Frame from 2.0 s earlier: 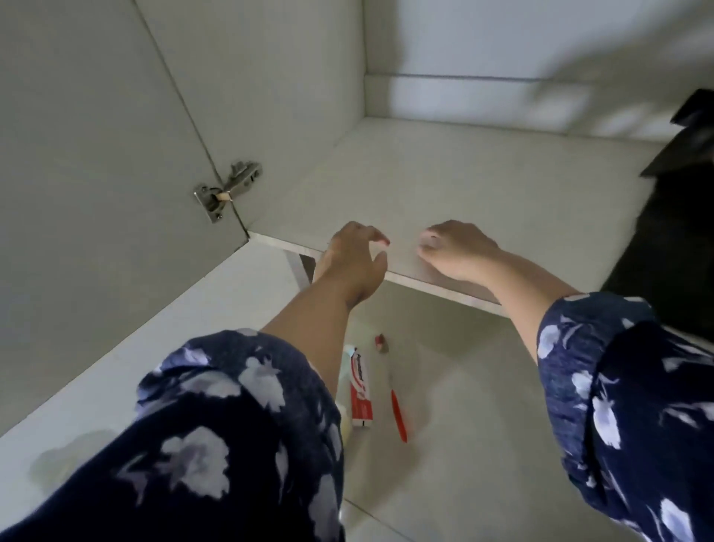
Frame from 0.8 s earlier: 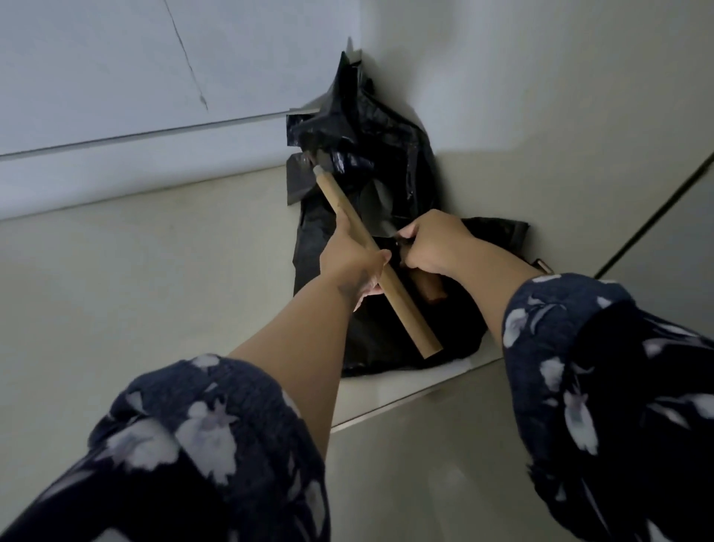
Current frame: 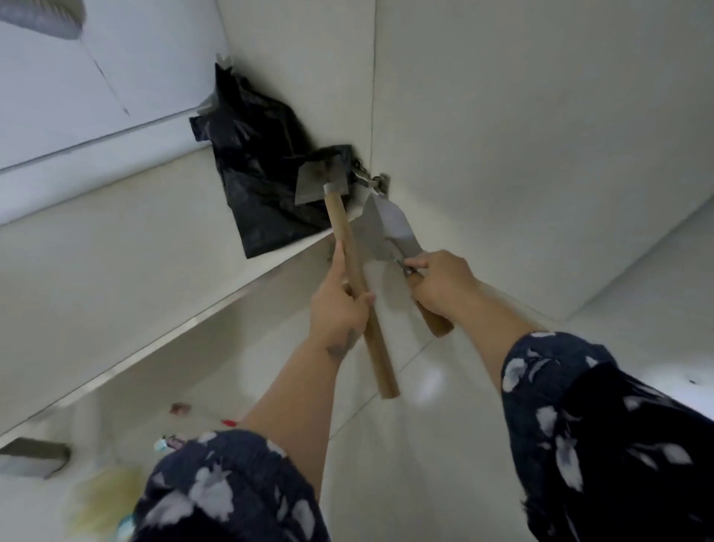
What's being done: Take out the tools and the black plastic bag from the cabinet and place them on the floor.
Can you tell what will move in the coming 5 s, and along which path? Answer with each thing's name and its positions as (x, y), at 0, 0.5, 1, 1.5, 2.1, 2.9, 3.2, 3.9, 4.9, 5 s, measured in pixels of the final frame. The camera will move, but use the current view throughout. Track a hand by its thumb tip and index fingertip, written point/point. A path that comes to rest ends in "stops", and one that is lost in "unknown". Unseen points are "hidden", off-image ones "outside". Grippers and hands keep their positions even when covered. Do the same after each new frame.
small hoe with wooden handle: (357, 279) (517, 481) (550, 476) (535, 443) stops
trowel with wooden handle: (403, 264) (567, 466) (586, 474) (591, 467) hidden hidden hidden hidden (561, 418) (561, 418)
black plastic bag: (268, 168) (268, 168) (268, 168) (268, 168) (268, 168) (282, 196) (281, 204) (303, 246) (416, 416) (417, 418)
left hand: (372, 293)/(336, 236) (529, 499)/(496, 428) (560, 495)/(536, 432) (535, 466)/(517, 431) (299, 290)/(307, 277) (253, 175)/(237, 163) (255, 189)/(241, 169) (266, 229)/(243, 196) (402, 418)/(382, 383) (402, 418)/(381, 386)
right hand: (411, 272)/(401, 260) (574, 482)/(563, 465) (601, 497)/(579, 489) (587, 472)/(572, 441) (377, 277)/(366, 257) (261, 167)/(261, 145) (276, 187)/(273, 167) (301, 210)/(296, 180) (436, 401)/(429, 371) (438, 399)/(431, 369)

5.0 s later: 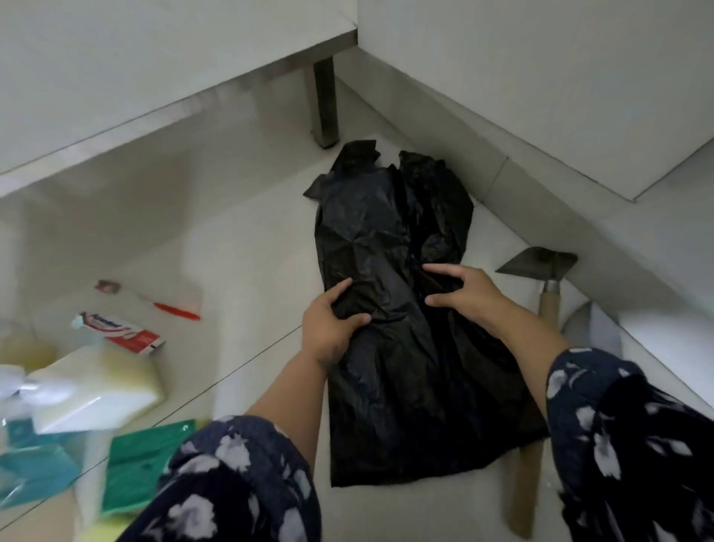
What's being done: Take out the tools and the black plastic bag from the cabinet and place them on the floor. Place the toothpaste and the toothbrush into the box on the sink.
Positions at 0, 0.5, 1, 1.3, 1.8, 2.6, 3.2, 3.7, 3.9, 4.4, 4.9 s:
black plastic bag: (399, 330) (380, 216) stops
red and white toothpaste tube: (119, 332) (119, 332) (119, 332) (119, 332) (132, 331) (100, 332) outside hidden hidden hidden hidden
red toothbrush: (151, 302) (151, 302) (151, 302) (151, 302) (142, 290) (161, 299) outside hidden hidden hidden hidden
left hand: (373, 320)/(353, 281) (281, 346)/(282, 317) (45, 333)/(77, 308) (47, 320)/(66, 303) (115, 324)/(111, 306) (78, 321)/(80, 287) outside unknown
right hand: (424, 302)/(421, 267) (403, 298)/(384, 256) (176, 328)/(163, 306) (157, 291)/(140, 291) (163, 297)/(144, 298) (175, 303)/(142, 295) outside unknown

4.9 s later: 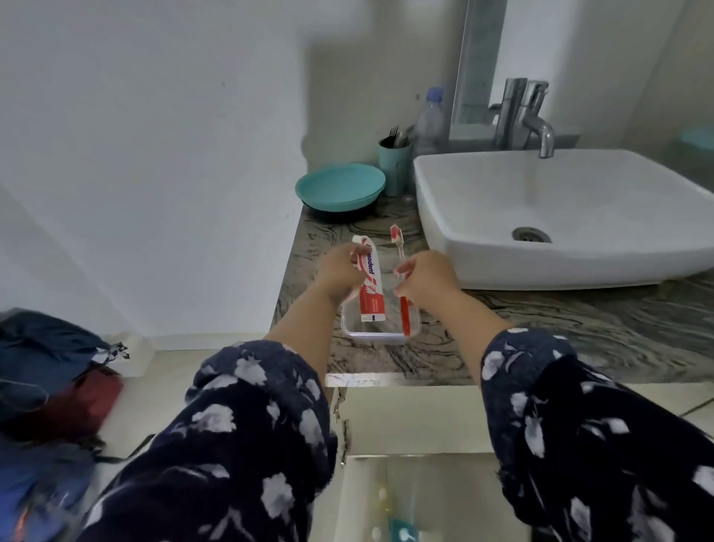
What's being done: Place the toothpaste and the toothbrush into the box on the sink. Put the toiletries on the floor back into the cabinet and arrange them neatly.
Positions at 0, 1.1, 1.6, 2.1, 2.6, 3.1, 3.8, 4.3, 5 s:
red toothbrush: (402, 279) (387, 285) (387, 285) (387, 285) hidden hidden hidden hidden hidden
large amber pump bottle: outside outside outside outside outside outside outside outside (407, 416)
left hand: (361, 274)/(368, 249) (407, 276)/(418, 268) (487, 365)/(486, 353) (474, 541)/(465, 519) outside outside outside outside (418, 432)/(394, 415)
right hand: (395, 290)/(392, 273) (440, 308)/(431, 287) (539, 396)/(517, 366) (536, 531)/(503, 491) outside outside outside outside/(375, 537) (412, 433)/(418, 399)

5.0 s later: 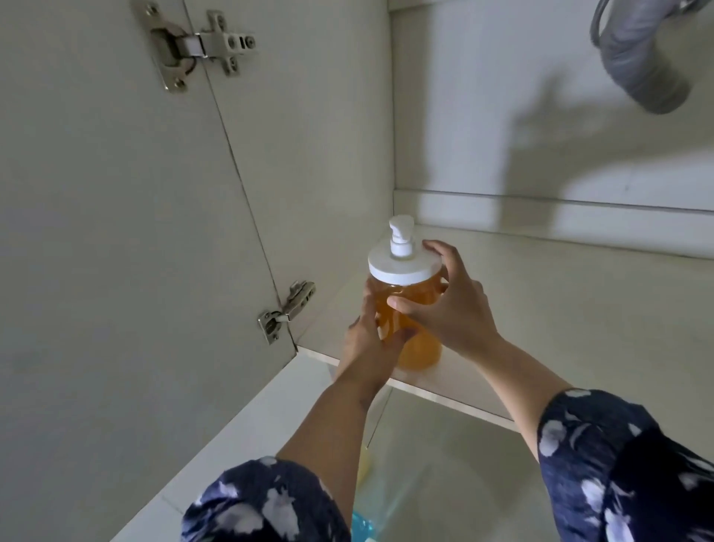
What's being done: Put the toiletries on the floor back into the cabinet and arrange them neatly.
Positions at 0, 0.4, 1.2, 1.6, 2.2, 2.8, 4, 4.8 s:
large amber pump bottle: (408, 304) (401, 260) (387, 226) stops
square blue pump bottle: (361, 527) (361, 527) (361, 527) (361, 527) (361, 527) (361, 527) (347, 536) (340, 389)
square pale yellow pump bottle: (363, 464) (363, 464) (363, 464) (363, 464) (363, 464) (363, 464) (395, 462) (410, 396)
left hand: (414, 320)/(374, 273) (422, 354)/(379, 306) (425, 349)/(382, 305) (417, 353)/(381, 306) (321, 455)/(317, 441) (316, 534)/(313, 484) outside/(357, 498) (344, 412)/(333, 358)
right hand: (391, 297)/(424, 240) (386, 255)/(416, 211) (376, 221)/(418, 177) (405, 311)/(415, 305) (364, 444)/(365, 427) (374, 508)/(365, 486) (394, 487)/(389, 439) (416, 419)/(415, 364)

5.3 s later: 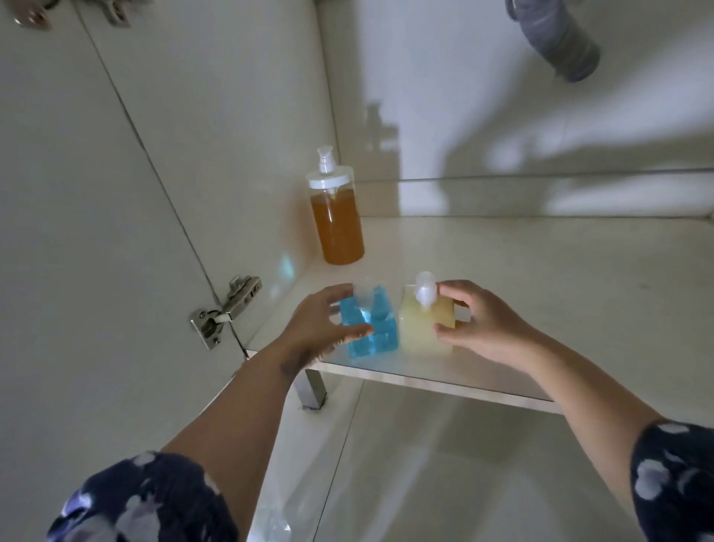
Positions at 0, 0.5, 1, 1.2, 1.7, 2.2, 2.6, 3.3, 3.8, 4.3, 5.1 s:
square blue pump bottle: (368, 321) (375, 300) (380, 252) (381, 247) stops
square pale yellow pump bottle: (426, 320) (423, 297) (417, 250) stops
slim blue pump bottle: outside outside outside outside outside outside outside outside (251, 454) (327, 283) (448, 249)
slim clear pump bottle: (273, 525) (273, 525) (273, 525) (273, 525) (273, 525) (273, 525) (273, 525) (265, 528) (314, 422) (380, 281) (471, 249)
left hand: (373, 327)/(360, 285) (368, 301)/(360, 270) (372, 250)/(370, 230) (374, 246)/(372, 226) (373, 291)/(368, 284) (274, 427)/(280, 417) outside outside (259, 465)/(236, 435) (338, 278)/(316, 262) (435, 259)/(438, 246)
right hand: (433, 329)/(427, 288) (424, 310)/(432, 269) (419, 258)/(424, 226) (418, 254)/(424, 225) (420, 284)/(418, 259) (315, 419)/(311, 387) (287, 539)/(275, 492) outside/(248, 503) (305, 436)/(333, 404) (365, 280)/(379, 259) (469, 250)/(463, 224)

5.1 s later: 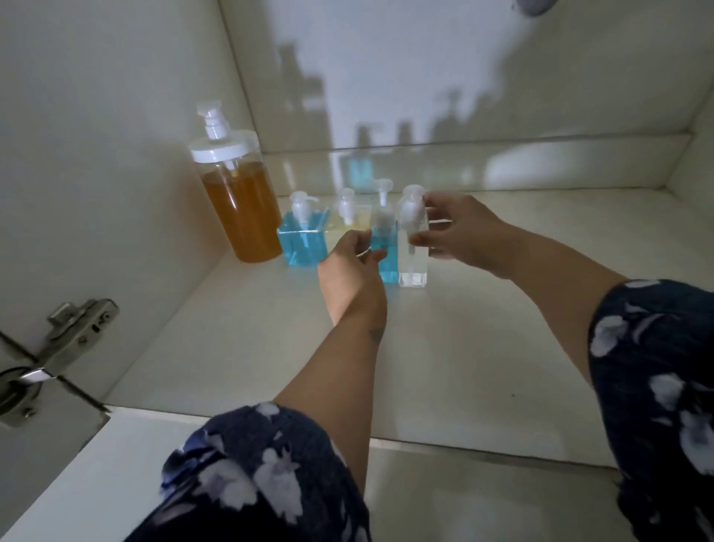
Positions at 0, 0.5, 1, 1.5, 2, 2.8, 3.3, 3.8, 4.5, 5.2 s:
yellow sponge with green underside: outside outside outside outside outside outside (204, 407) (245, 309) (225, 296) (225, 296)
green-topped yellow sponge: outside outside outside outside outside outside (329, 387) (280, 252) (209, 247) (204, 261)
left hand: (369, 254)/(372, 236) (381, 321)/(376, 307) outside outside outside outside (206, 464)/(185, 324) (259, 329)/(212, 271) (268, 341)/(180, 308) (259, 360)/(198, 319)
right hand: (410, 241)/(402, 207) (446, 322)/(444, 270) outside/(361, 527) outside outside outside (330, 440)/(346, 333) (279, 283)/(293, 218) (220, 269)/(214, 225) (248, 300)/(225, 265)

